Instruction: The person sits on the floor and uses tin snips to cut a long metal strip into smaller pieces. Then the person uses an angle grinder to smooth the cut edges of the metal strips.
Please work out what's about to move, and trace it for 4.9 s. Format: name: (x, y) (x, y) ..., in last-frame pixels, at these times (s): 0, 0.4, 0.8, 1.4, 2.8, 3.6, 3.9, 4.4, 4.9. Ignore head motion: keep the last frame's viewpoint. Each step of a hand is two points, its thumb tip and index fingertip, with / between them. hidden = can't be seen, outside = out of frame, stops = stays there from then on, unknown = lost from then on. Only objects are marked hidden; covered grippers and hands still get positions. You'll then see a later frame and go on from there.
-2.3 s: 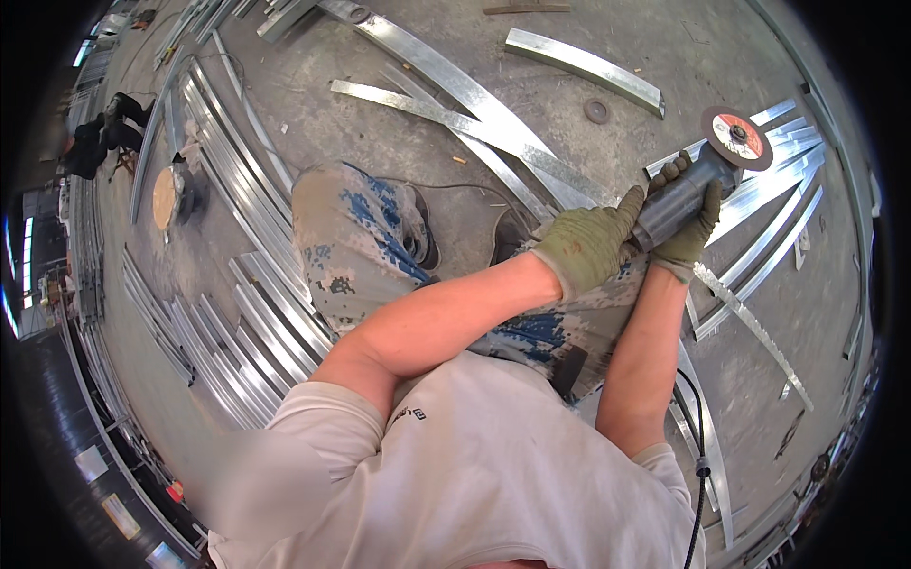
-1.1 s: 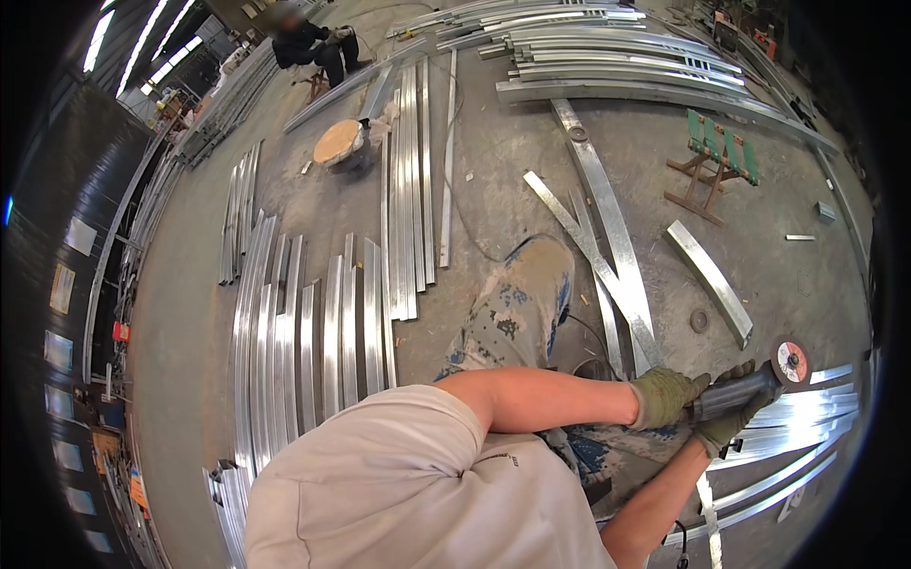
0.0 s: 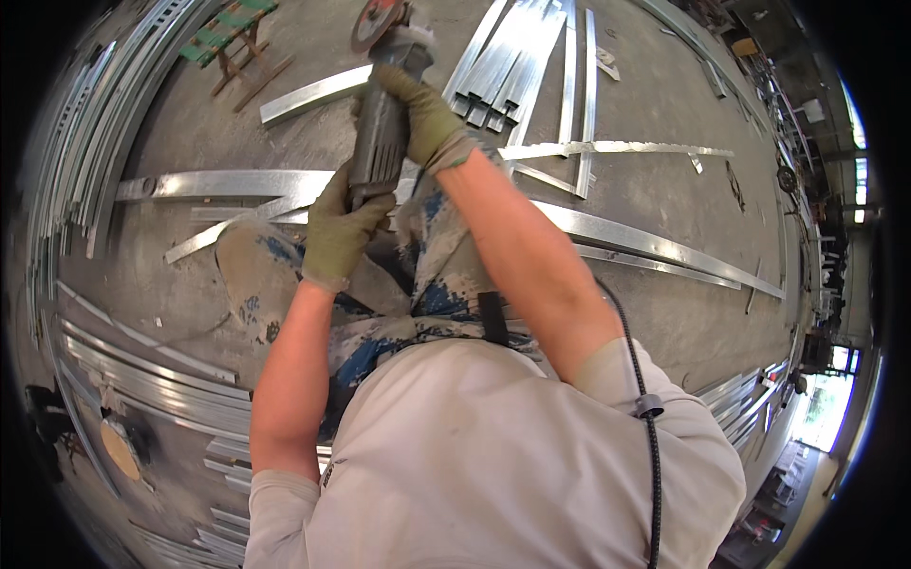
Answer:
angle grinder: (384, 111) (386, 71) (422, 68) (396, 87) (423, 98) (419, 98) (416, 100) stops
long thin flat metal strip: (524, 151) (524, 151) (524, 151) (524, 151) (361, 201) (350, 181) (349, 183) (340, 184) (346, 179)
left hand: (388, 200)/(373, 164) (398, 134)/(387, 116) (422, 106)/(416, 110) (403, 120)/(410, 133) (281, 234)/(281, 236) (279, 205)/(281, 209) (275, 207)/(278, 214) (286, 201)/(289, 208) (292, 193)/(296, 213)
right hand: (386, 67)/(371, 80) outside/(377, 7) (431, 17)/(414, 39) (391, 68)/(391, 83) (406, 78)/(409, 95) (404, 80)/(405, 99) (401, 84)/(405, 103) stops

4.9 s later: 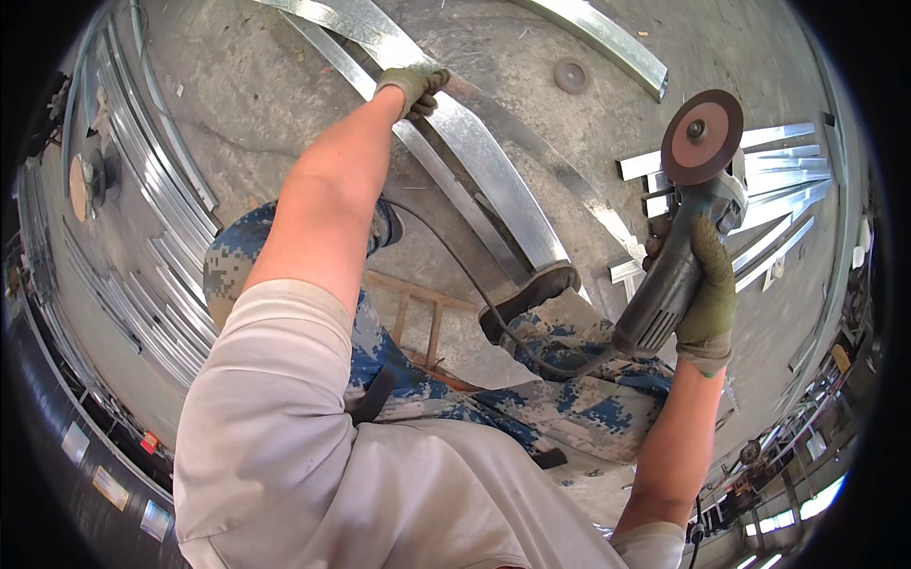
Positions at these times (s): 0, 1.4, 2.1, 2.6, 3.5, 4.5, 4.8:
angle grinder: (685, 239) (620, 147) (570, 105) (564, 97) stops
left hand: (447, 73)/(431, 95) (438, 47)/(426, 49) (442, 45)/(430, 49) stops
right hand: (698, 218)/(674, 212) (609, 153)/(610, 159) (549, 102)/(560, 109) (543, 95)/(557, 105) stops

